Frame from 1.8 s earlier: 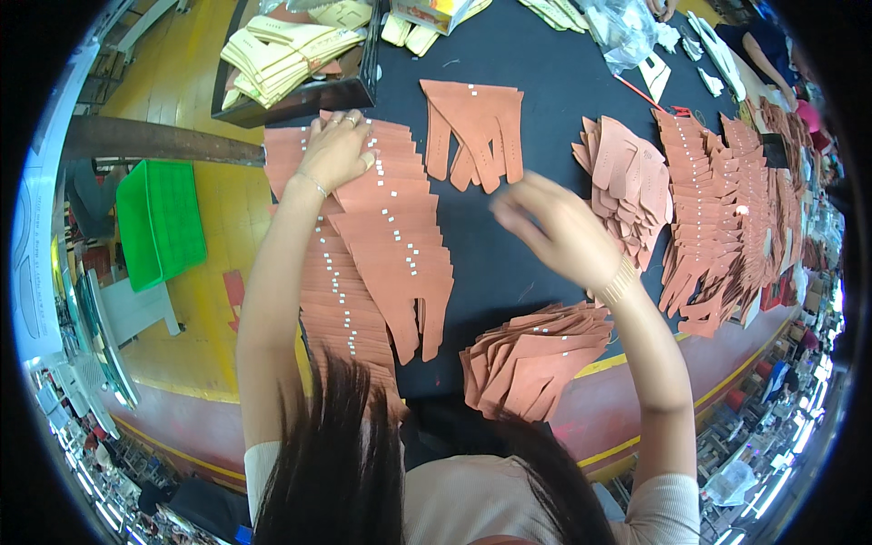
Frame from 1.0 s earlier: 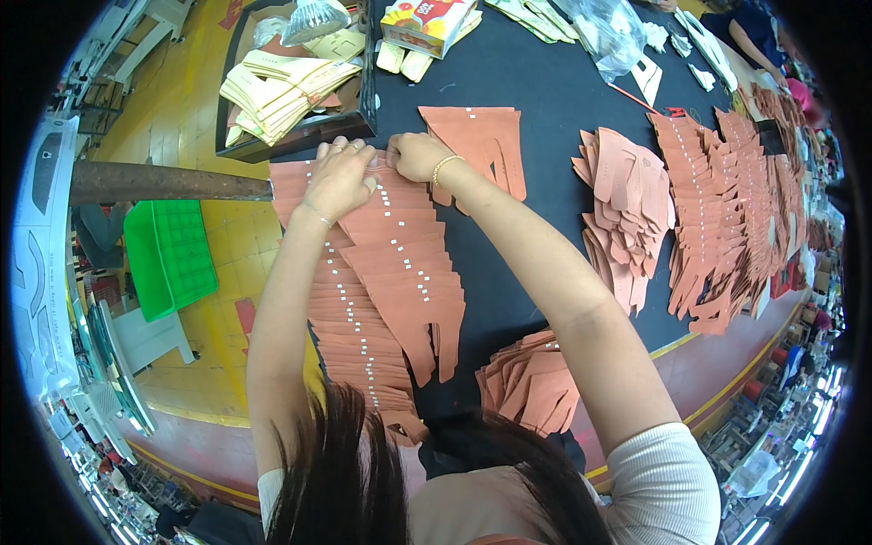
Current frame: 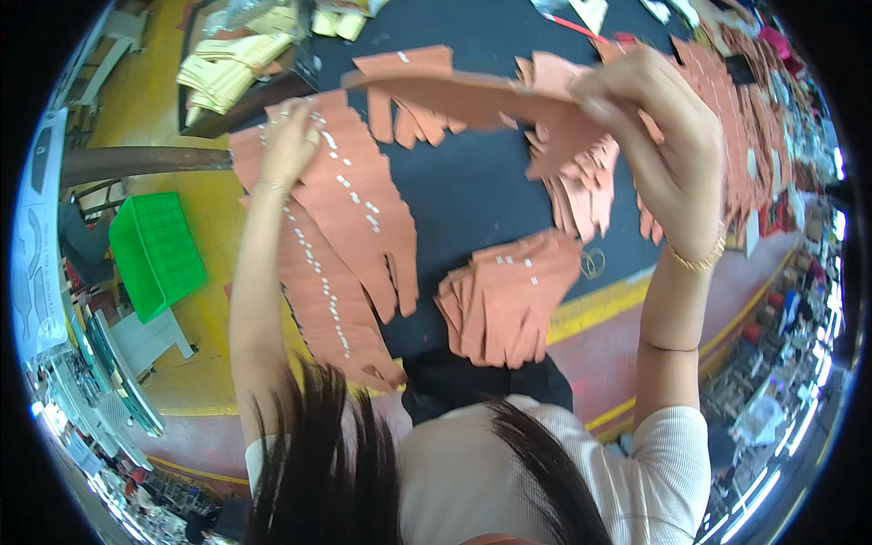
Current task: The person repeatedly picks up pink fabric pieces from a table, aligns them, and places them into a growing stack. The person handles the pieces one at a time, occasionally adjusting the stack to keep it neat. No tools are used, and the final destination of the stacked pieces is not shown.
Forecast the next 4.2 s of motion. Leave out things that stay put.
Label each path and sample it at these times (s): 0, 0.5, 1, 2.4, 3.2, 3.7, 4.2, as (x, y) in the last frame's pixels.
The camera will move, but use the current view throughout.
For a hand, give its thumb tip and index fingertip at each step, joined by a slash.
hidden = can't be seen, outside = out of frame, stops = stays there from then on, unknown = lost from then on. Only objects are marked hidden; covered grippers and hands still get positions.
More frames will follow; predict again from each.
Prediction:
pink fabric piece: (497, 104) (510, 302) (508, 298) (417, 93) (419, 96) (412, 88) (412, 88)
pink fabric piece: hidden hidden hidden (518, 301) (518, 301) (518, 310) (527, 320)
left hand: (317, 124)/(315, 105) (471, 308)/(466, 292) (472, 296)/(463, 277) (380, 87)/(375, 90) (385, 78)/(364, 59) (329, 269)/(312, 258) (330, 348)/(312, 334)
right hand: (592, 105)/(585, 92) (549, 292)/(550, 285) (547, 274)/(554, 264) (435, 67)/(443, 65) (455, 85)/(458, 71) (553, 289)/(554, 270) (567, 290)/(566, 286)

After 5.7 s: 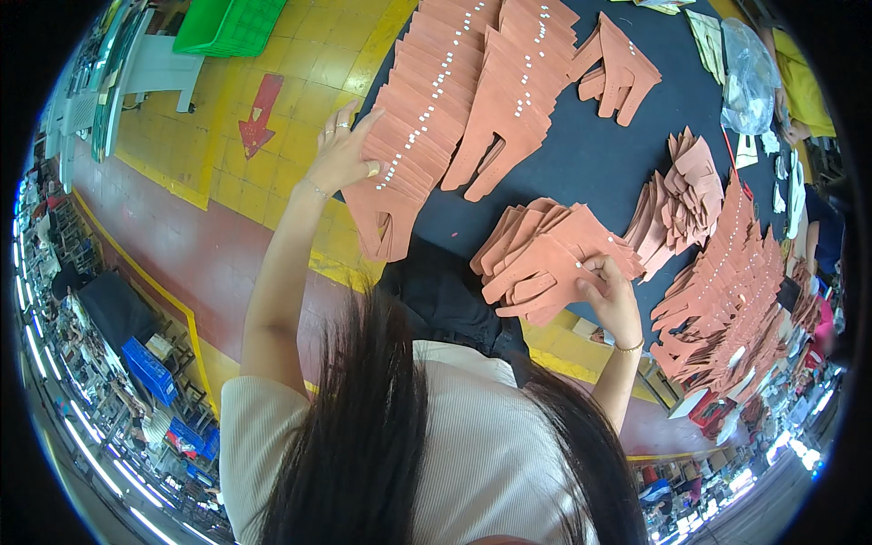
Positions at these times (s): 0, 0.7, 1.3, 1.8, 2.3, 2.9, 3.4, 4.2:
left hand: (377, 169)/(380, 109) (365, 191)/(368, 175) (370, 194)/(370, 181) (368, 189)/(368, 183) (365, 193)/(365, 186) (361, 193)/(363, 189) (460, 123)/(467, 108) (490, 107)/(502, 95)

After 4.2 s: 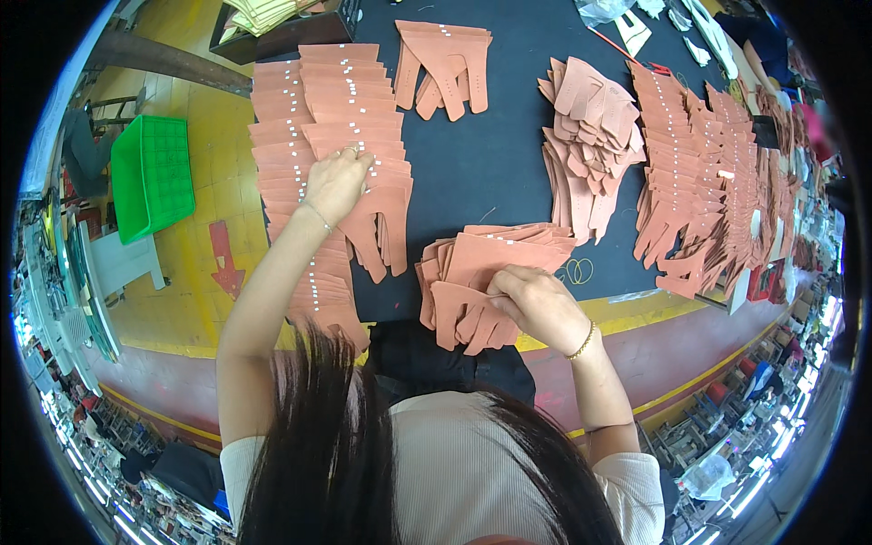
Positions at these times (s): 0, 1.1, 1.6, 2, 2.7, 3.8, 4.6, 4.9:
pink fabric piece: (473, 309) (469, 332) (506, 347) (506, 345) (554, 288) (604, 379) (448, 205) (446, 121)
pink fabric piece: (373, 204) (521, 300) (548, 354) hidden hidden hidden hidden hidden
left hand: (360, 182)/(362, 165) (449, 298)/(451, 269) (525, 385)/(517, 338) (466, 511)/(484, 310) (472, 343)/(488, 285) (518, 508)/(528, 507) (398, 163)/(394, 153) (407, 86)/(407, 90)
right hand: (499, 298)/(503, 292) (528, 357)/(550, 346) (584, 344)/(595, 331) (593, 338)/(610, 333) (624, 302)/(649, 305) (651, 353)/(674, 363) (507, 172)/(508, 167) (473, 90)/(479, 93)

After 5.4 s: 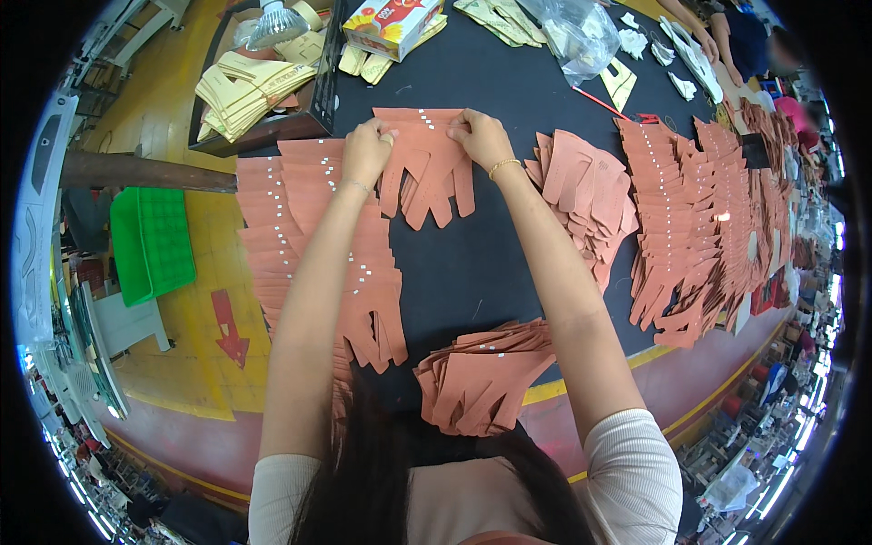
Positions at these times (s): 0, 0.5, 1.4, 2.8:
left hand: (395, 131)/(382, 130) (395, 135)/(393, 104) (308, 335)/(293, 312) (329, 264)/(328, 251)
right hand: (451, 132)/(457, 128) (459, 142)/(460, 120) (520, 361)/(518, 351) (524, 368)/(522, 362)

